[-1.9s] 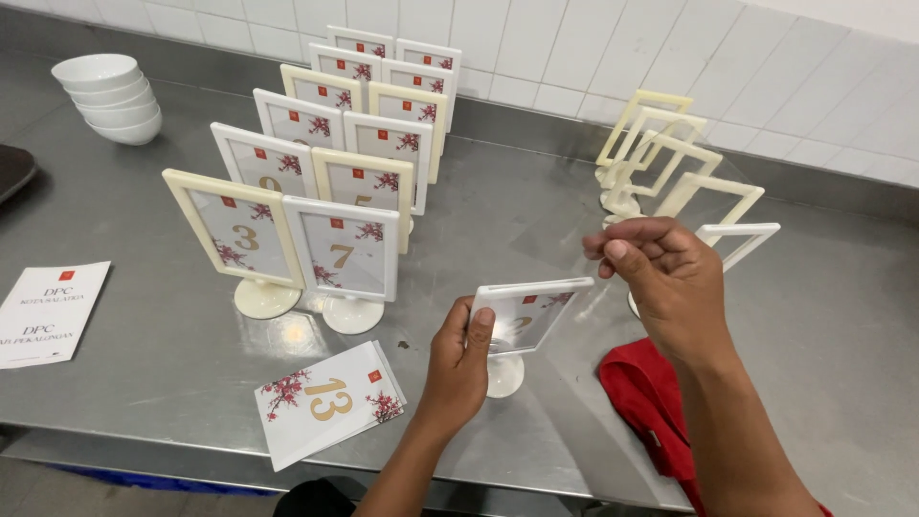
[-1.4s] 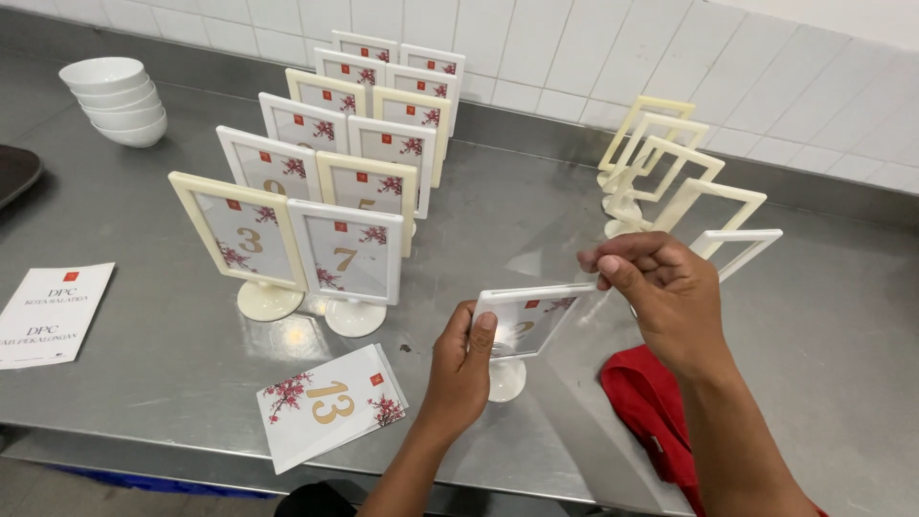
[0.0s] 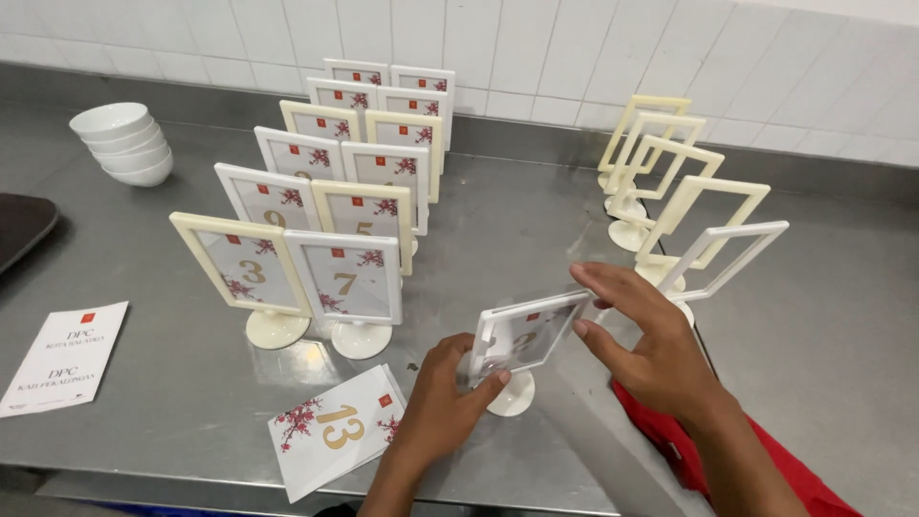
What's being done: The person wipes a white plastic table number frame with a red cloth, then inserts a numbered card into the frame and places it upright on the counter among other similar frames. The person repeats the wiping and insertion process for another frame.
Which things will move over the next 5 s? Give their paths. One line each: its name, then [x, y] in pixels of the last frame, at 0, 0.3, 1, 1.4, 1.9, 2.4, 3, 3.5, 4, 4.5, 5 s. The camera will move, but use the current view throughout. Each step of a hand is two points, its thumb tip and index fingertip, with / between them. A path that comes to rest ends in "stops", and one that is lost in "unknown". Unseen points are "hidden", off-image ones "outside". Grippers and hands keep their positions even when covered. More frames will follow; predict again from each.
white table frame with number 2 card: [526, 342] [527, 339] [523, 339] [520, 314] [526, 307] [522, 303] [524, 307] [524, 306] [521, 310] [520, 317] [512, 319]
red cloth: [747, 457] [747, 457] [747, 457] [747, 457] [725, 430] [647, 432] [593, 415] [599, 404] [634, 410] [642, 409] [639, 445]
left hand: [500, 373]/[492, 346] [493, 360]/[491, 375] [487, 379]/[488, 377] [486, 346]/[480, 341] [427, 385]/[422, 354] [515, 334]/[494, 306] [502, 332]/[505, 340] [502, 335]/[504, 332] [504, 338]/[500, 327] [503, 340]/[474, 312] [498, 357]/[476, 298]
right hand: [577, 324]/[569, 270] [576, 320]/[568, 275] [584, 346]/[603, 280] [674, 410]/[678, 366] [663, 427]/[666, 382] [567, 390]/[551, 356] [510, 401]/[492, 384] [526, 397]/[507, 374] [549, 378]/[541, 360] [580, 340]/[560, 339] [542, 391]/[522, 385]

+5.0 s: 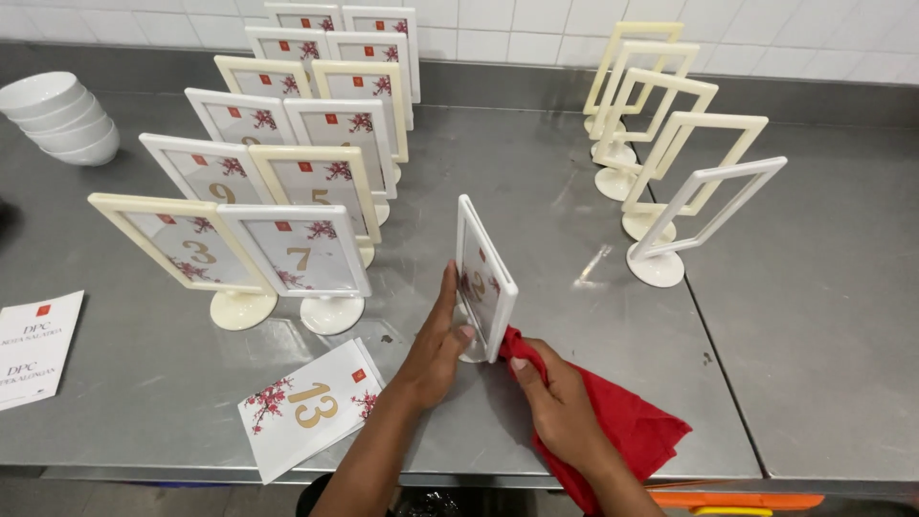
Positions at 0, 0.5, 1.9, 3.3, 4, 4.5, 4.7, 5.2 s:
red cloth: [606, 416] [596, 409] [580, 386] [584, 329] [574, 373] [570, 311] [575, 326] [556, 378]
left hand: [469, 325]/[447, 264] [492, 340]/[456, 268] [477, 344]/[462, 267] [471, 343]/[471, 277] [465, 346]/[475, 327] [468, 344]/[483, 316] [464, 348]/[476, 327] [477, 339]/[477, 291]
right hand: [517, 357]/[498, 351] [498, 378]/[471, 367] [482, 390]/[470, 375] [497, 340]/[466, 314] [494, 392]/[457, 376] [501, 335]/[460, 330] [498, 346]/[462, 330] [467, 401]/[443, 394]

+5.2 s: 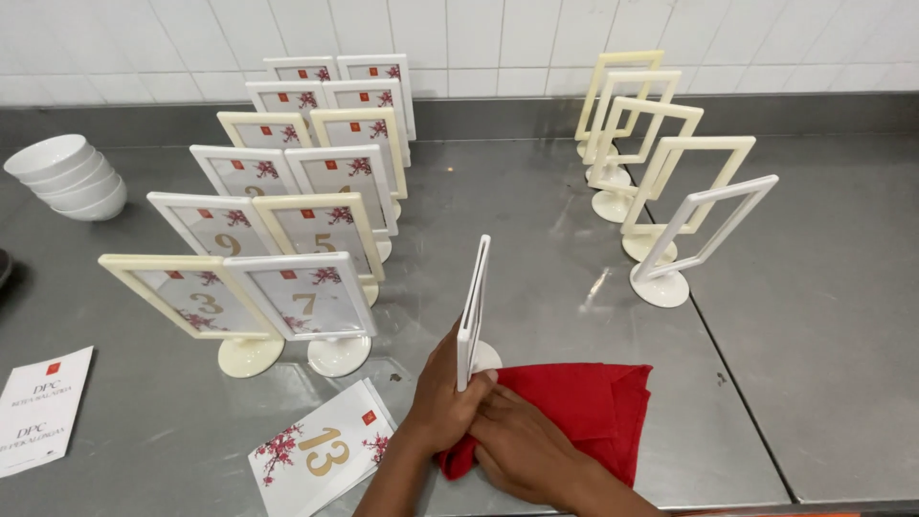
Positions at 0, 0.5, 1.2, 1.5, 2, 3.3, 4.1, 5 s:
red cloth: [567, 412] [583, 421] [609, 389] [592, 352] [603, 383] [621, 409] [597, 407] [599, 387]
left hand: [485, 373]/[481, 323] [506, 375]/[474, 303] [478, 383]/[467, 333] [480, 379]/[475, 323] [476, 383]/[492, 370] [485, 375]/[474, 336] [449, 359]/[451, 356] [454, 364]/[458, 355]
right hand: [478, 438]/[454, 432] [503, 440]/[465, 416] [523, 399]/[507, 409] [513, 361]/[481, 370] [517, 405]/[503, 404] [548, 410]/[518, 392] [516, 405]/[488, 375] [509, 390]/[479, 359]

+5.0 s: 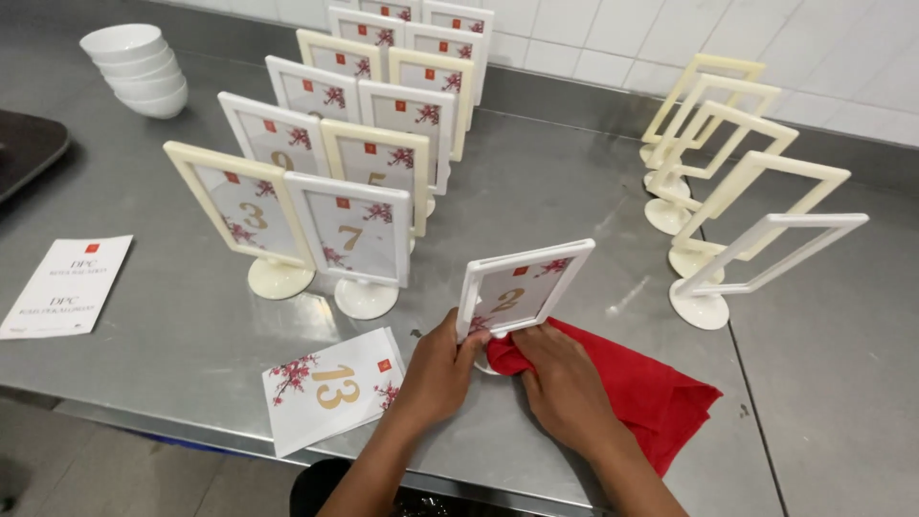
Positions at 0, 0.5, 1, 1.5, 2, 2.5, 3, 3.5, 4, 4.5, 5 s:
red cloth: [622, 386] [627, 378] [610, 420] [583, 414] [588, 431] [626, 433] [631, 381] [601, 426] [719, 445] [708, 445] [708, 445]
left hand: [482, 330]/[485, 323] [484, 330]/[487, 320] [481, 330]/[486, 318] [478, 327]/[481, 318] [485, 330]/[492, 326] [487, 330]/[488, 329] [486, 331]/[484, 333] [483, 332]/[485, 327] [484, 328]/[479, 320] [486, 331]/[460, 295] [474, 364]/[450, 320]
right hand: [528, 370]/[504, 332] [521, 364]/[506, 356] [507, 424]/[491, 371] [451, 387]/[446, 344] [460, 394]/[457, 348] [527, 412]/[502, 371] [531, 359]/[499, 328] [499, 431]/[481, 380] [608, 430]/[603, 380] [497, 405]/[495, 362] [488, 389]/[487, 345]

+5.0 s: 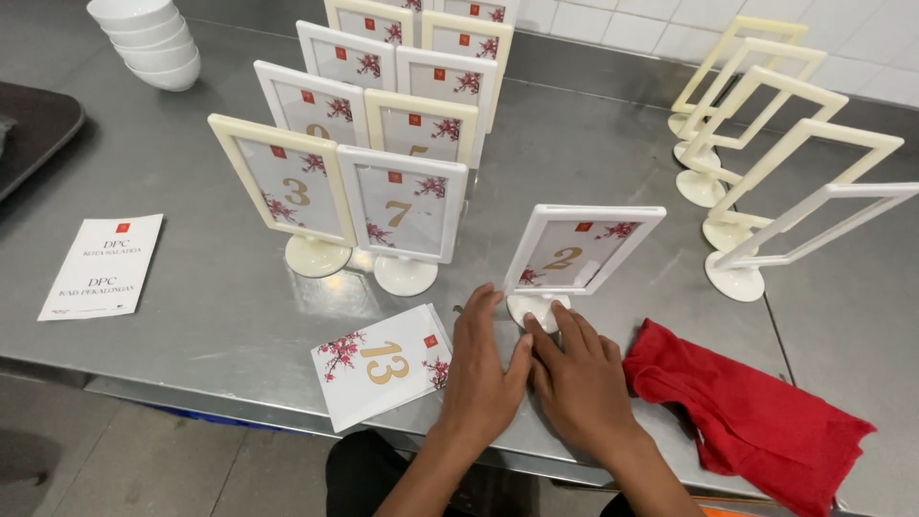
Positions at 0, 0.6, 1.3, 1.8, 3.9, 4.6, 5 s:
white table frame with number 2 card: [569, 257] [635, 252] [638, 226] [586, 114] [620, 95] stops
red cloth: [747, 409] [747, 409] [747, 409] [747, 409] [747, 409] [786, 413] [770, 421]
left hand: [525, 337]/[498, 294] [572, 261]/[533, 224] [539, 373]/[519, 319] [538, 388]/[540, 373] [539, 359]/[544, 368] [685, 332]/[689, 311] [749, 268]/[714, 228]
right hand: [532, 361]/[529, 318] [528, 361]/[529, 321] [530, 346]/[531, 304] [533, 225]/[535, 205] [562, 188]/[558, 168] [686, 416]/[719, 345] [687, 403]/[690, 380]

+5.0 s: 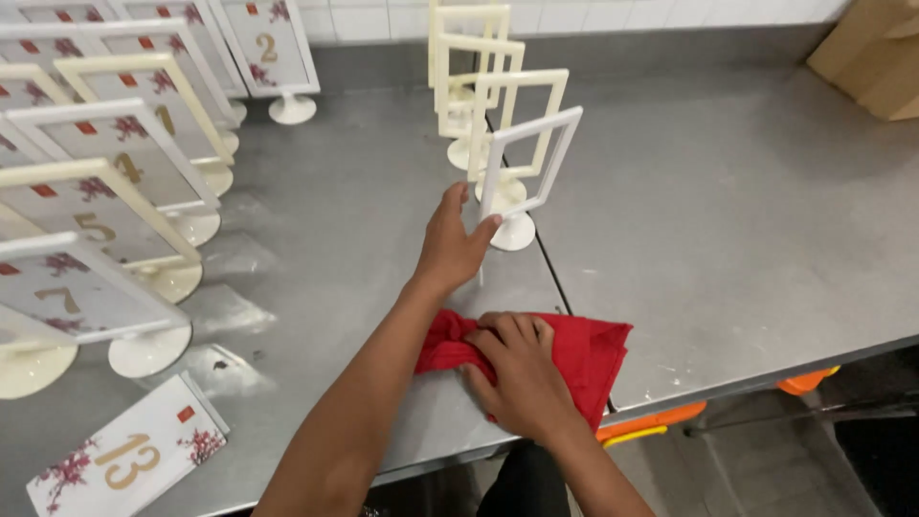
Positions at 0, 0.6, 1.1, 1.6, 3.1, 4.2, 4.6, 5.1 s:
red cloth: [534, 356] [555, 368] [552, 368] [533, 373] [533, 373] [492, 373] [494, 387] [475, 406]
empty white table frame: [528, 164] [426, 246] [375, 285] [380, 286] [400, 287] [394, 279] stops
left hand: [496, 217]/[467, 187] [372, 304]/[386, 301] [321, 350]/[330, 340] [336, 357]/[337, 356] [351, 352]/[348, 347] [351, 337]/[364, 323] stops
right hand: [466, 366]/[469, 342] [493, 365]/[478, 319] [472, 366]/[472, 339] [500, 317]/[491, 285] [488, 407]/[477, 328] [416, 378]/[388, 364] [408, 383]/[388, 347] [384, 412]/[355, 382]

